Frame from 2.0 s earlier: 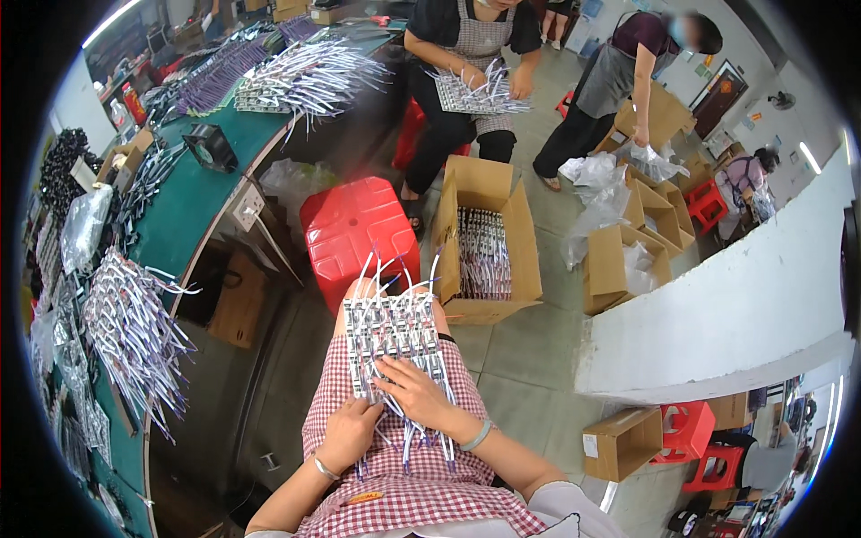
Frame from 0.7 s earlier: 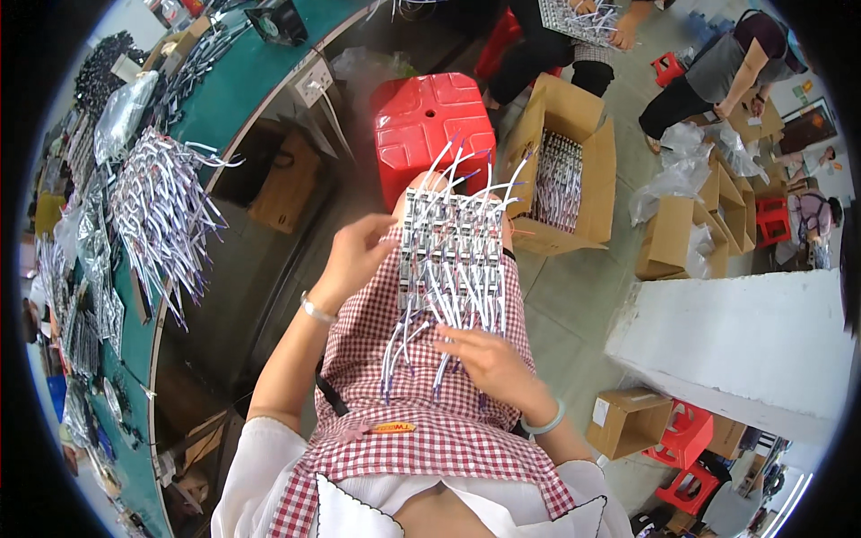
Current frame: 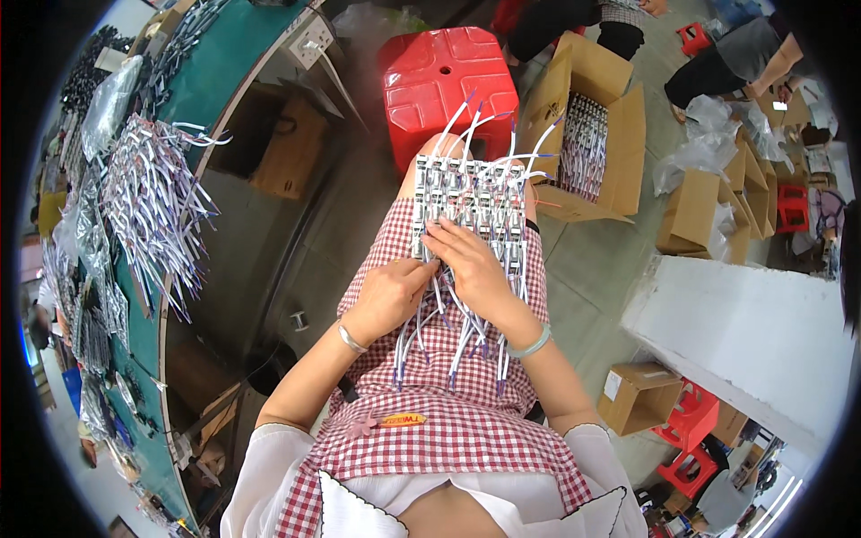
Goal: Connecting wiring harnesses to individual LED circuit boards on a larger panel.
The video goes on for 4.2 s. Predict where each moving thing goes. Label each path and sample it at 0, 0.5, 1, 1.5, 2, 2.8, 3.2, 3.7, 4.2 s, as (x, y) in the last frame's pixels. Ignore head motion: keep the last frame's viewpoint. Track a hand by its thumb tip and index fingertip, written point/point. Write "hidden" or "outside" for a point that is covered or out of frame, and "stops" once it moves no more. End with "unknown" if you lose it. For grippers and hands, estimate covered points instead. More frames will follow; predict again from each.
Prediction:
left hand: (425, 285)/(435, 269) (415, 205)/(420, 191) (486, 197)/(491, 177) (497, 211)/(499, 201) (495, 232)/(488, 229) (489, 239)/(495, 224) (486, 237)/(499, 215) (494, 228)/(499, 214) (481, 234)/(491, 215)
right hand: (451, 259)/(429, 234) (496, 246)/(482, 229) (519, 195)/(524, 168) (523, 240)/(509, 227) (523, 255)/(509, 236) (517, 249)/(509, 228) (503, 256)/(500, 247) (523, 228)/(519, 219) (500, 222)/(502, 208)

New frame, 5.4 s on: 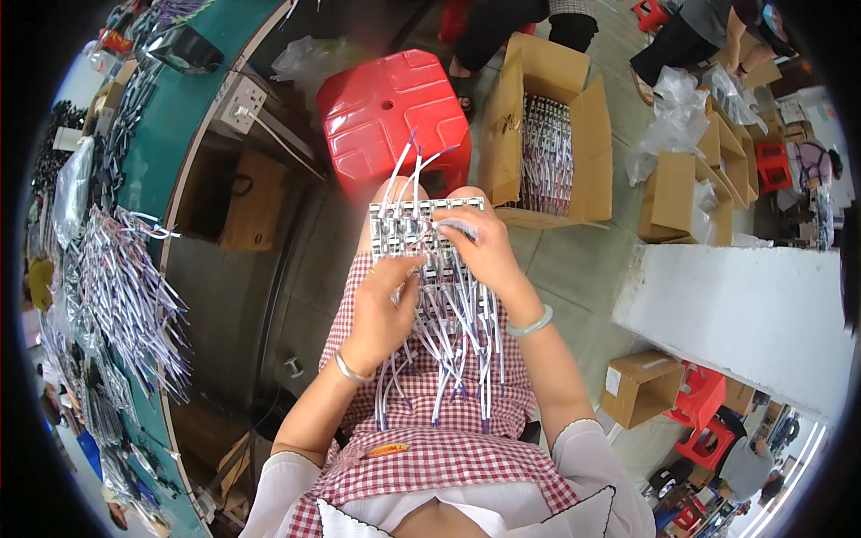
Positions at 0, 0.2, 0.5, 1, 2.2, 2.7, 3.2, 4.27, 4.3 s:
left hand: (412, 281)/(421, 262) (387, 244)/(390, 218) (419, 216)/(415, 180) (413, 299)/(421, 279) (398, 280)/(405, 271) (400, 307)/(407, 281) (390, 224)/(388, 211) (393, 326)/(402, 304) (393, 326)/(403, 304)
right hand: (443, 232)/(440, 216) (447, 265)/(440, 254) (447, 291)/(441, 276) (467, 282)/(451, 264) (426, 286)/(418, 264) (411, 282)/(401, 261) (412, 297)/(404, 265) (400, 266)/(385, 235) (401, 276)/(384, 246)

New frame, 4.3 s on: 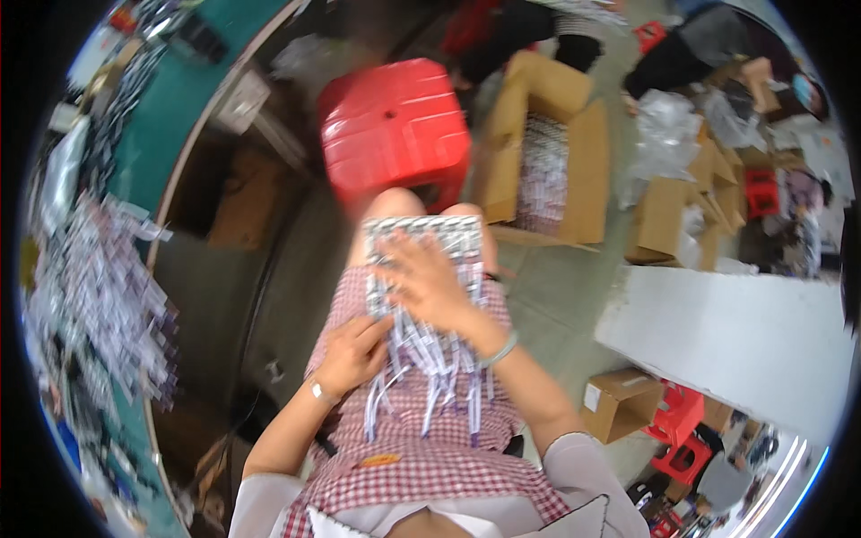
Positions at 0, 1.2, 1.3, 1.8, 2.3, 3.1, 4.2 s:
LED circuit board panel with white wires: (424, 284) (409, 277) (409, 277) (412, 279) (407, 274) (411, 273) (377, 241)
left hand: (377, 343)/(387, 322) (364, 331)/(374, 319) (364, 330)/(373, 318) (368, 330)/(371, 319) (367, 324)/(376, 310) (370, 304)/(358, 289) (352, 323)/(358, 314)
right hand: (385, 294)/(369, 263) (404, 291)/(412, 247) (405, 295)/(416, 252) (434, 264)/(451, 228) (436, 297)/(451, 265) (443, 293)/(444, 271) (443, 339)/(438, 304)

